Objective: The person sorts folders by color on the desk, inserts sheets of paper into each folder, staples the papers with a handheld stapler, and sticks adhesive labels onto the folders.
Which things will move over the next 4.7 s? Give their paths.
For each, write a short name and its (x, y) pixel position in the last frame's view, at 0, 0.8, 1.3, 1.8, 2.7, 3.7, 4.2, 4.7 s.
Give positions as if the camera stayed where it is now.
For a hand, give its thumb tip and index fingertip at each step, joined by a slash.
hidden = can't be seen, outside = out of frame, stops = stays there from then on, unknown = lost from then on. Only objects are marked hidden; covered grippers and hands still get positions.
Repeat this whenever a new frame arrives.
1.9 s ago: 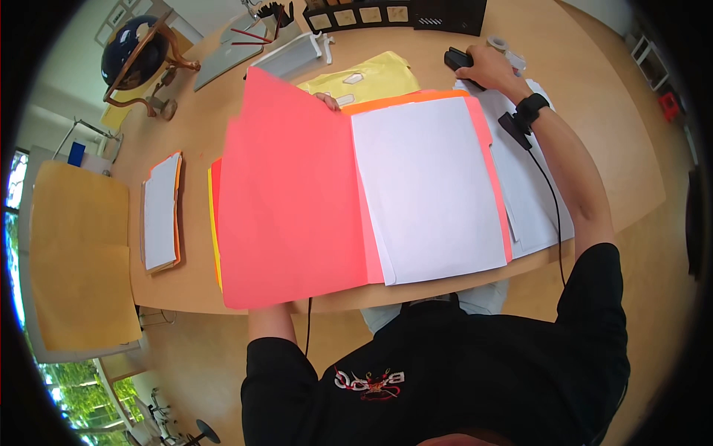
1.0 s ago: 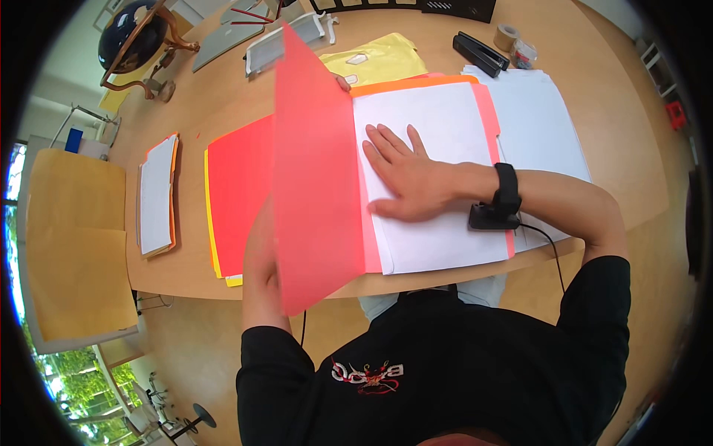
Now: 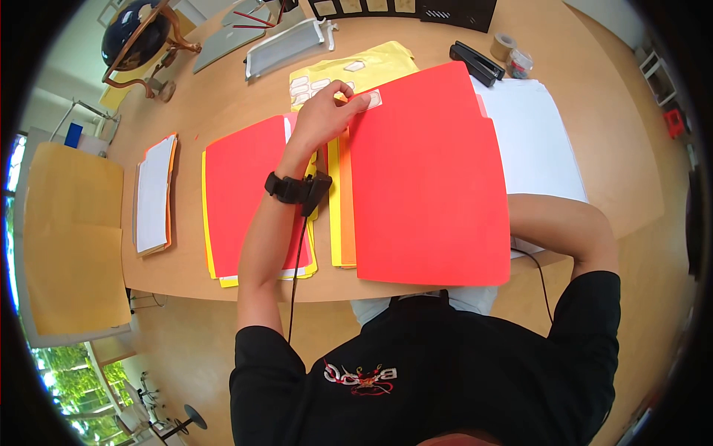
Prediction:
red folder with white label: (429, 184) (414, 181) (419, 186) (415, 186) (391, 133) (265, 233) stops
orange folder with end tab: (348, 206) (348, 206) (348, 206) (348, 206) (348, 206) (416, 180) (432, 179) (357, 190)
left hand: (364, 102)/(353, 101) (362, 104)/(356, 111) (357, 116)/(356, 107) (359, 110)/(355, 101) (278, 66)/(288, 56) (332, 119)/(325, 93) (378, 98)/(380, 95) unknown
right hand: (374, 224)/(366, 172) (483, 63)/(486, 65) (345, 91)/(344, 81) (380, 95)/(387, 90) (475, 87)/(466, 82) (466, 93)/(464, 86) (481, 81)/(473, 83) (453, 110)/(458, 96)

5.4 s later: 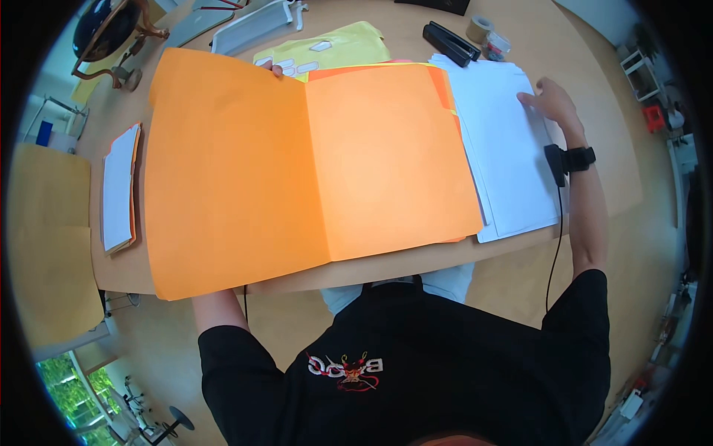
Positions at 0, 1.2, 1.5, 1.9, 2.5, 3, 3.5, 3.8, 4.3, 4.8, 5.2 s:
black stapler: (450, 43) (450, 43) (450, 43) (450, 43) (368, 23) (384, 3) (447, 40) stops
white paper sheet: (509, 151) (395, 160) (389, 162) (389, 164) (389, 164) (389, 164) (389, 164) (388, 164) hidden hidden hidden
right hand: (525, 94)/(537, 85) (425, 75)/(427, 82) (424, 80)/(426, 87) (437, 59)/(455, 62) (370, 20)/(382, 21) (373, 21)/(390, 9) (441, 50)/(461, 42) (402, 98)/(390, 75) (422, 114)/(403, 101) (407, 28)/(408, 20) (310, 71)/(307, 63)

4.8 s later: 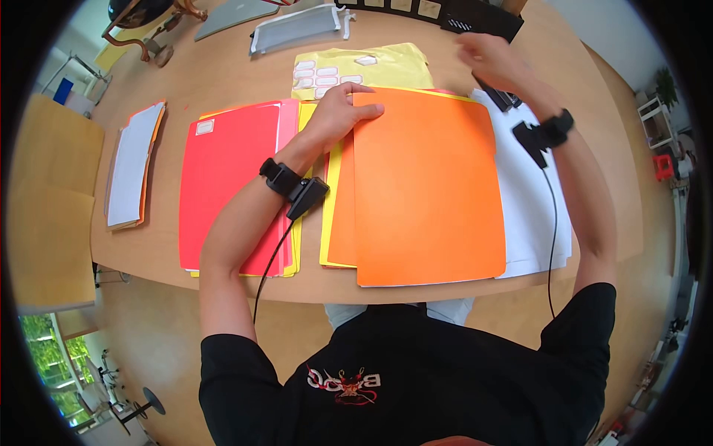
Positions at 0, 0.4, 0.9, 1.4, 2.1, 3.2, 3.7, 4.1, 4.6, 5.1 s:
orange folder with end tab: (429, 187) (427, 187) (427, 183) (428, 174) (398, 130) (246, 163) stops
orange folder with middle tab: (343, 206) (343, 206) (343, 206) (343, 206) (343, 206) (343, 206) (415, 184) (415, 178) (410, 180) (421, 182)
left hand: (381, 111)/(373, 96) (369, 110)/(372, 103) (372, 102)/(373, 94) (367, 96)/(369, 91) (295, 52)/(304, 47) (365, 100)/(353, 100) (364, 92)/(357, 81) (360, 94)/(360, 83) (361, 93)/(357, 84) (367, 97)/(365, 89)
right hand: (460, 62)/(460, 53) (358, 86)/(355, 76) (420, 97)/(429, 76) (474, 112)/(472, 103) (494, 104)/(479, 108) (474, 116)/(468, 123) (475, 115)/(471, 117) (479, 114)/(478, 109) (477, 117)/(473, 103) (467, 122)/(473, 108)

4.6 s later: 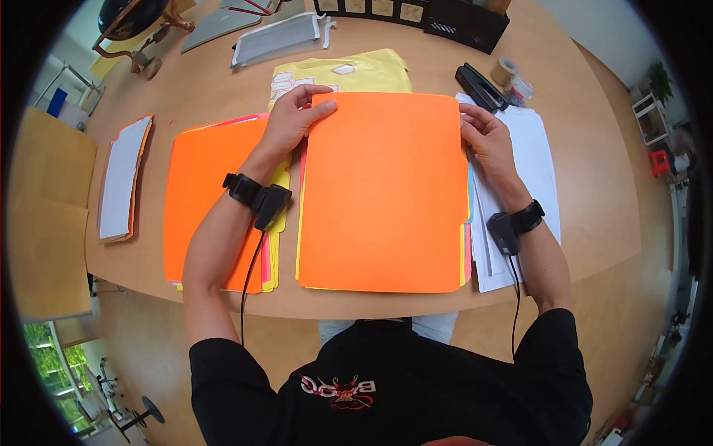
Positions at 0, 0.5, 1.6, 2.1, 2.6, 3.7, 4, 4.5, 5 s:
orange folder with middle tab: (384, 192) (396, 194) (374, 206) (384, 198) (405, 207) (429, 195) (346, 201) (342, 195) hidden
white paper sheet: (534, 173) (534, 173) (534, 173) (534, 173) (534, 173) (534, 173) (534, 173) (534, 173) (518, 205)
left hand: (335, 103)/(332, 94) (341, 106)/(340, 98) (336, 106)/(338, 103) (337, 101)/(336, 96) (347, 121)/(347, 118) (351, 120)/(359, 112) (310, 99)/(318, 93) (287, 93)/(302, 90) unknown
right hand: (457, 122)/(454, 108) (447, 128)/(455, 112) (456, 129)/(456, 120) (458, 125)/(450, 124) (465, 119)/(456, 117) (462, 129)/(457, 128) (466, 120)/(461, 125) (532, 153)/(546, 145) (546, 152)/(552, 160)

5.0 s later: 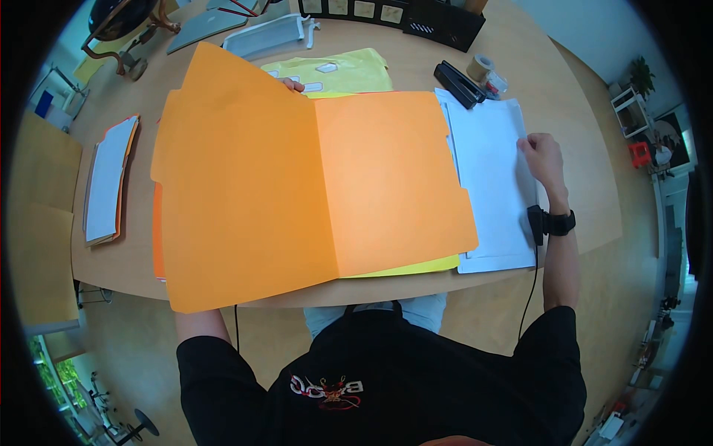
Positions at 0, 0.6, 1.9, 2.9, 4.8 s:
white paper sheet: (494, 184) (519, 177) (449, 140) (395, 187) (399, 190)
right hand: (520, 141)/(527, 148) (559, 121)/(561, 119) (500, 68)/(498, 78) (457, 86)/(475, 76) (350, 155)/(335, 115)

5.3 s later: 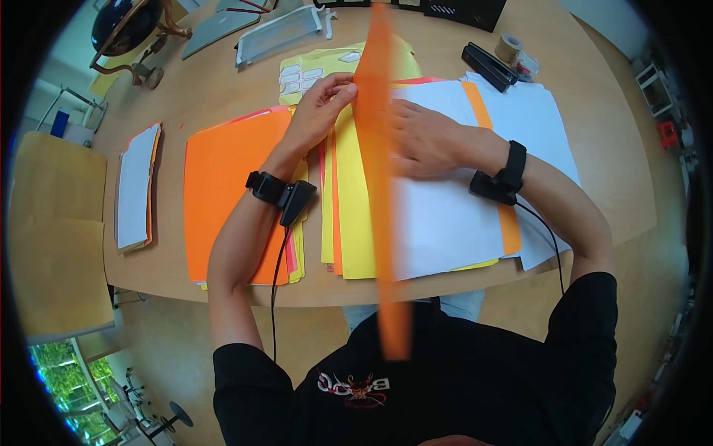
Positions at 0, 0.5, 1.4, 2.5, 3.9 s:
orange folder with middle tab: hidden (458, 177) (449, 183) (427, 178) (324, 132)
right hand: (399, 165)/(380, 121) (452, 172)/(438, 127) (466, 100)/(455, 67) (368, 97)/(376, 84) (497, 86)/(466, 106)

